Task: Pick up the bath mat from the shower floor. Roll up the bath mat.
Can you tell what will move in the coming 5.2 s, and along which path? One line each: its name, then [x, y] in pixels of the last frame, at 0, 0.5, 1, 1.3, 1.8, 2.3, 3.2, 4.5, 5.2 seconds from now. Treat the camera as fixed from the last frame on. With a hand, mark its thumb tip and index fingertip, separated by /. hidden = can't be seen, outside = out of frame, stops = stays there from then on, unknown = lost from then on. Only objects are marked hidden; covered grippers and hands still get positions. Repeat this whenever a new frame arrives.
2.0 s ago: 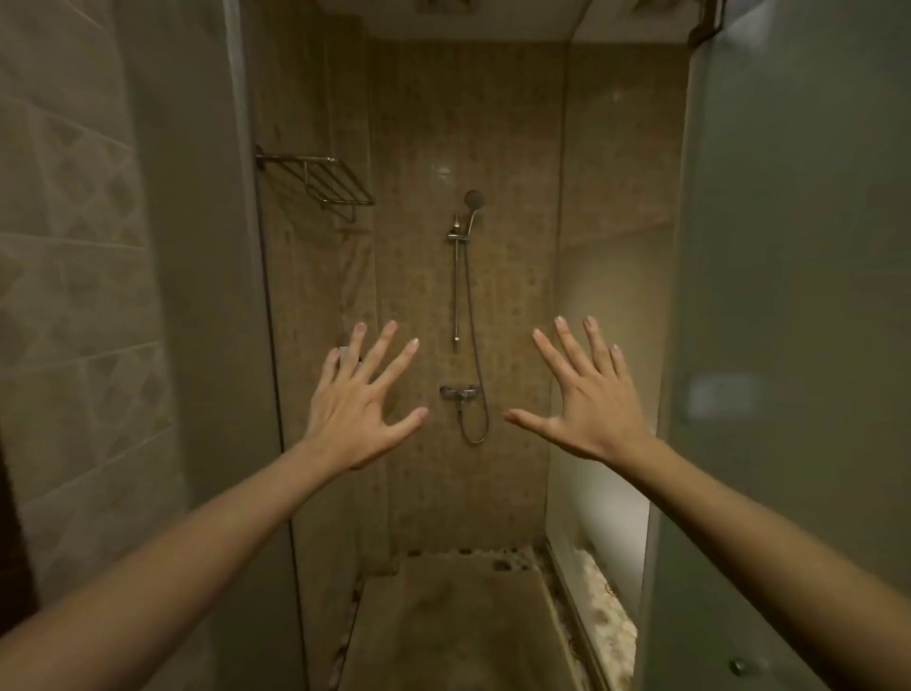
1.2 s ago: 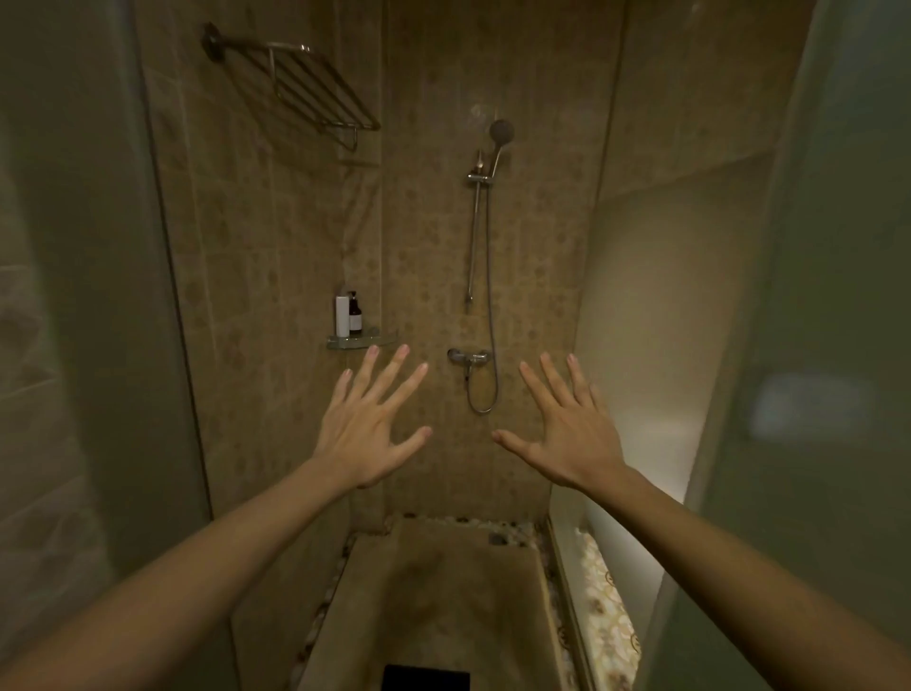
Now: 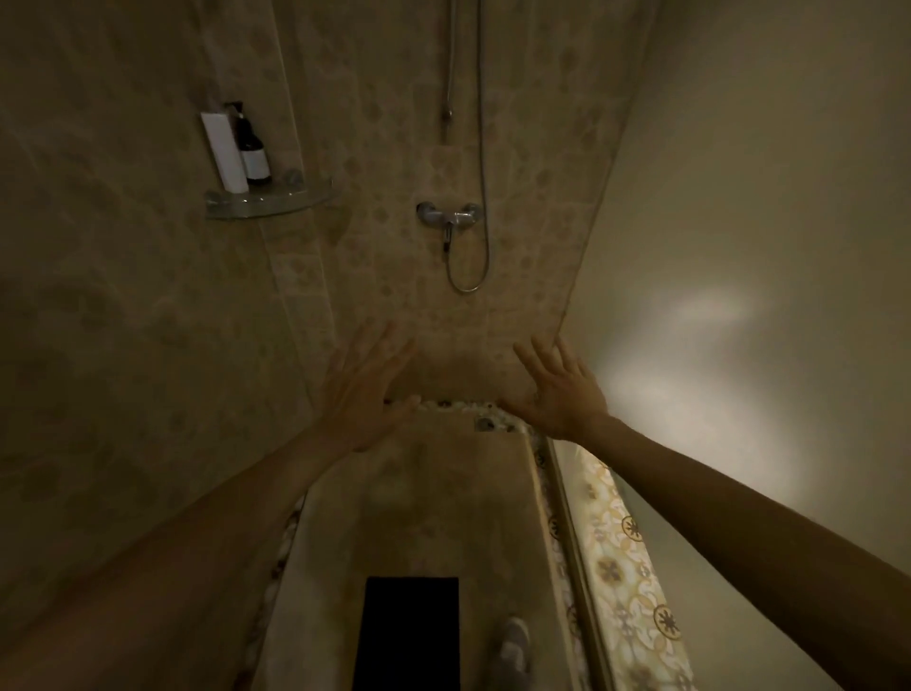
black rubber bath mat: [408, 635] [408, 635] [408, 635] [408, 635] [408, 635] [408, 635] [408, 635] [412, 653] [411, 663]
left hand: [418, 396]/[410, 337] [471, 357]/[450, 327] [454, 328]/[428, 311] [423, 323]/[393, 316] [374, 383]/[334, 393] [405, 437]/[383, 467] [447, 535]/[447, 575] [432, 583]/[416, 593] [425, 593]/[414, 603]
right hand: [500, 394]/[521, 338] [545, 354]/[551, 324] [519, 318]/[518, 298] [470, 309]/[463, 294] [389, 340]/[364, 326] [370, 406]/[334, 420] [380, 521]/[373, 544] [387, 585]/[397, 591] [399, 588]/[403, 603]

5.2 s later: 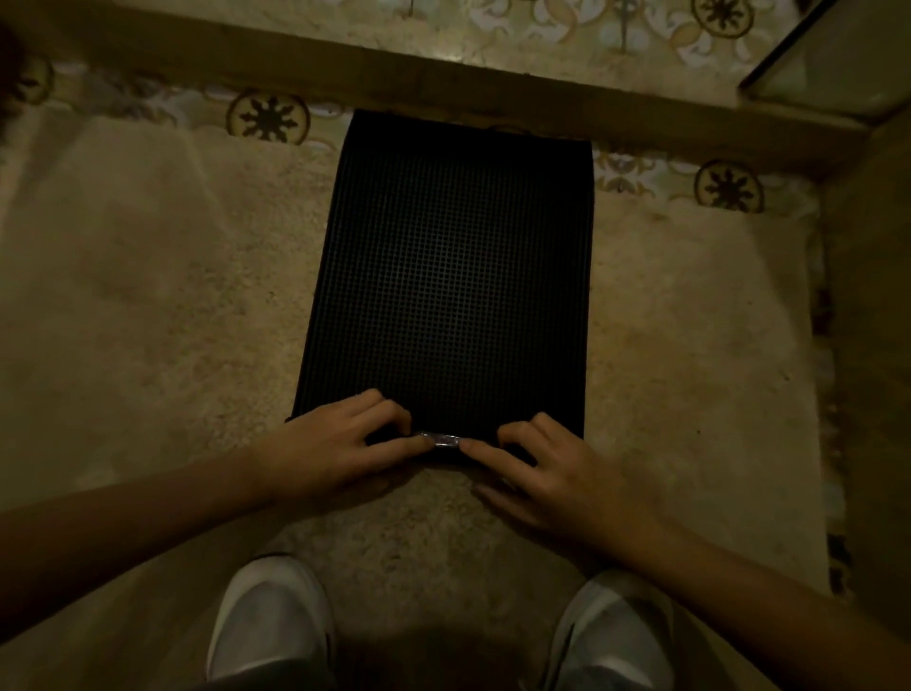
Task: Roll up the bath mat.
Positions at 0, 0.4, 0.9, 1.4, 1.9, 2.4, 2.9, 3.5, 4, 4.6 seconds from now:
black rubber bath mat: [451, 278] [454, 275] [455, 268] [463, 259] [457, 264] [458, 250] [455, 249] [456, 263] [456, 257] [460, 237]
left hand: [397, 454]/[435, 427] [400, 444]/[436, 408] [407, 411]/[436, 396] [422, 381]/[429, 367] [438, 387]/[423, 359] [441, 341]/[419, 336] [454, 310]/[435, 318] [449, 322]/[424, 330] [444, 308]/[423, 319] [452, 269]/[423, 274]
right hand: [482, 476]/[470, 432] [486, 439]/[474, 405] [488, 421]/[459, 395] [464, 412]/[463, 379] [466, 399]/[472, 366] [478, 328]/[494, 336] [468, 314]/[493, 320] [474, 322]/[485, 339] [468, 314]/[484, 325] [480, 269]/[498, 281]

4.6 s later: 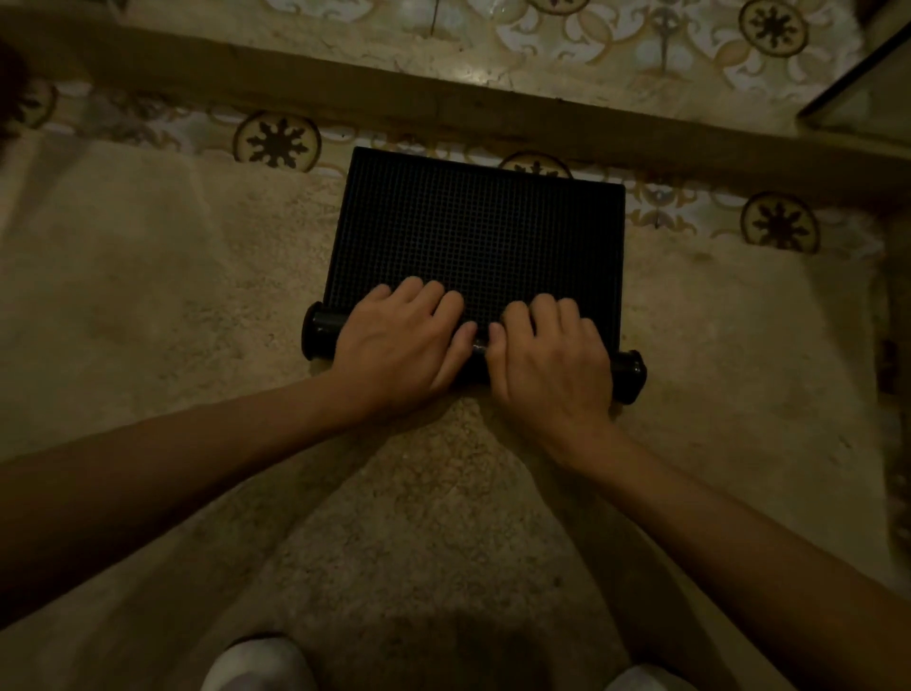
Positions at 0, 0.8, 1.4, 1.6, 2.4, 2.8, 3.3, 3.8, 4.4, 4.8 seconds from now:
black rubber bath mat: [478, 274] [479, 261] [486, 236] [487, 231] [487, 231] [490, 228] [495, 206] [498, 189] [495, 217] outside
left hand: [469, 318]/[437, 319] [479, 296]/[441, 277] [489, 248]/[452, 230] [488, 235]/[451, 225] [474, 231]/[442, 217] [476, 183]/[446, 199] [485, 190]/[447, 173] [515, 189]/[460, 171] [446, 249]/[459, 174] [436, 65]/outside
right hand: [500, 319]/[520, 330] [517, 257]/[529, 286] [534, 212]/[546, 248] [525, 231]/[539, 240] [528, 212]/[539, 245] [510, 201]/[535, 217] [513, 196]/[542, 187] [499, 249]/[525, 178] [529, 261]/[538, 184] [782, 112]/outside

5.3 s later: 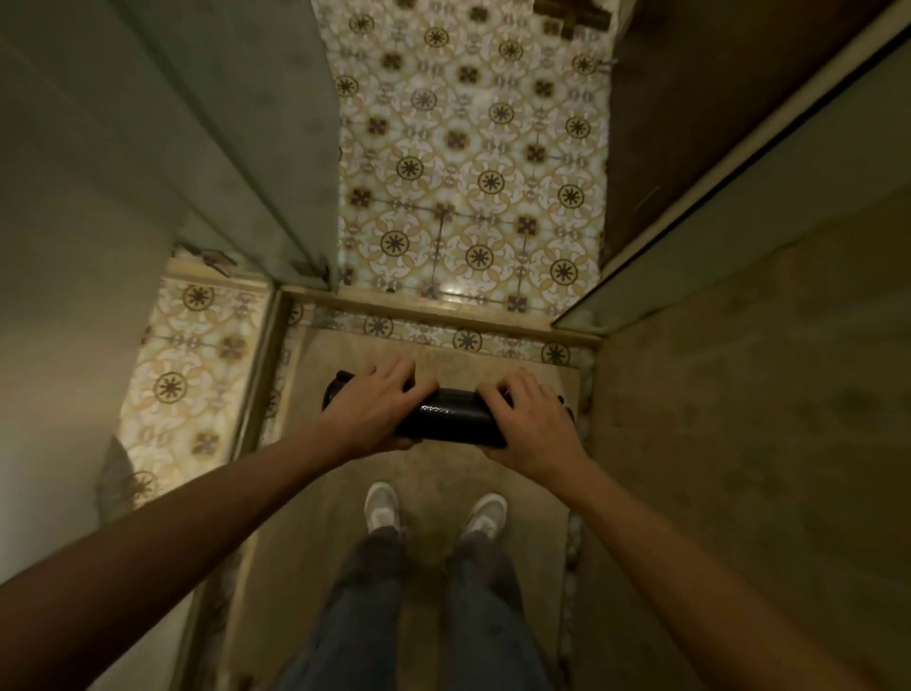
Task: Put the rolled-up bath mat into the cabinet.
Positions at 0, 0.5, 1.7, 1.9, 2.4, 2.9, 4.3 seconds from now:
black rubber bath mat: [448, 415] [471, 479] [465, 127] [461, 56] outside outside outside
left hand: [413, 442]/[427, 385] [430, 518]/[456, 442] [438, 152]/[448, 99] [435, 81]/[443, 29] outside outside outside
right hand: [481, 445]/[485, 395] [513, 517]/[511, 453] [499, 152]/[492, 106] [499, 82]/[488, 40] outside outside outside

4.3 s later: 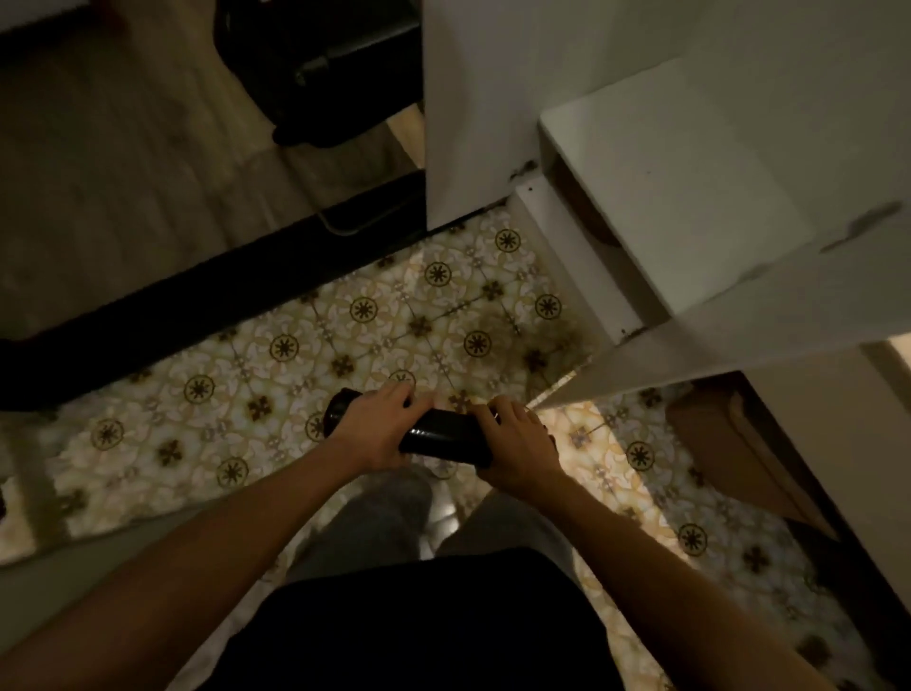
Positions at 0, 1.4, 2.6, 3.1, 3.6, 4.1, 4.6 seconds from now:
black rubber bath mat: [443, 435] [513, 255] [548, 219] [559, 214] stops
left hand: [412, 460]/[427, 405] [502, 250]/[519, 245] [532, 214]/[554, 207] [538, 207]/[565, 195] [539, 192]/[563, 188] [534, 208]/[564, 190] [540, 218]/[566, 200]
right hand: [475, 467]/[473, 414] [510, 271]/[530, 259] [546, 236]/[561, 217] [560, 234]/[579, 216] [561, 231]/[578, 214] [553, 236]/[578, 211] [550, 236]/[576, 209]

